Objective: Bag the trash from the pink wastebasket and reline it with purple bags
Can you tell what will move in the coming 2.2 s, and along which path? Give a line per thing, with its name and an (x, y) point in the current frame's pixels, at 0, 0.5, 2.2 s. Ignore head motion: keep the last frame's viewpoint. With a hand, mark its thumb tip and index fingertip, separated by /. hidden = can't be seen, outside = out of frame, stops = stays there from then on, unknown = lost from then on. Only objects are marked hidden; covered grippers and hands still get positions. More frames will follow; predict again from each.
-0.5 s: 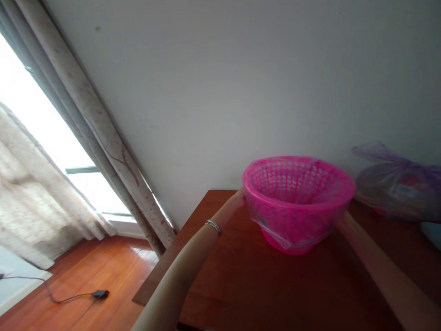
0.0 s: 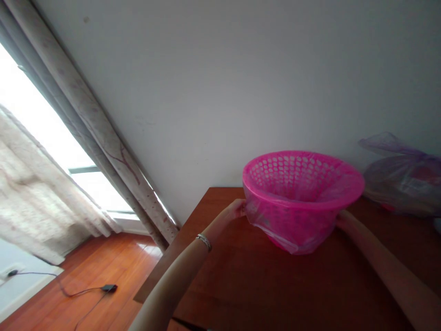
left hand: (251, 198)/(252, 196) (248, 212)/(252, 210) (259, 234)/(263, 236)

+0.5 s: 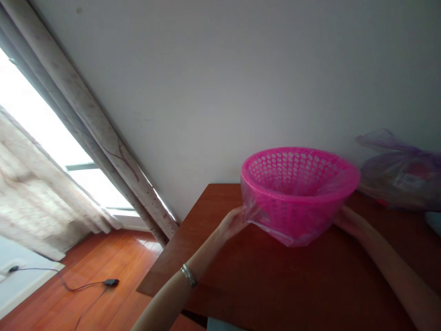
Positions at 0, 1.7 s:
left hand: (247, 207)/(251, 205) (257, 228)/(261, 230)
right hand: (329, 204)/(326, 198) (342, 221)/(333, 205)

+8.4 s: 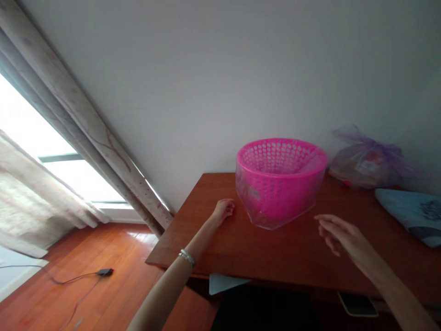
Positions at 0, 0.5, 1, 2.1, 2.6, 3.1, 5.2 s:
empty translucent purple bag: (279, 188) (279, 191) (280, 190) (286, 181) (288, 165) (287, 162) (282, 155)
left hand: (233, 204)/(234, 201) (278, 236)/(279, 241) (276, 233)/(275, 243) (259, 221)/(272, 190) (254, 196)/(264, 171) (262, 163)/(255, 156) (233, 150)/(242, 148)

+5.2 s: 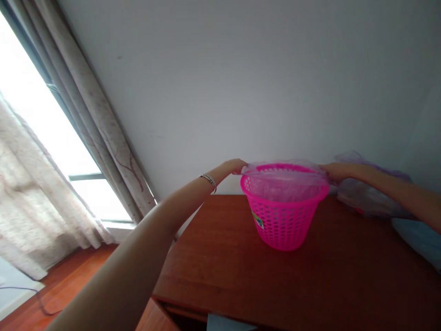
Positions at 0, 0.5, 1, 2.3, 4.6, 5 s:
empty translucent purple bag: (285, 179) (284, 179) (285, 168) (406, 114) outside outside
left hand: (238, 174)/(246, 171) (244, 173)/(246, 163) (232, 151)/(234, 152) unknown

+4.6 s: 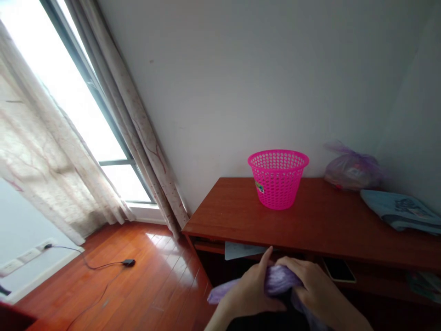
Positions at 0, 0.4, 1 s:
empty translucent purple bag: (277, 279) (269, 260) (267, 279)
left hand: (278, 309)/(275, 255) (259, 247)/(262, 246) (239, 228)/(239, 243)

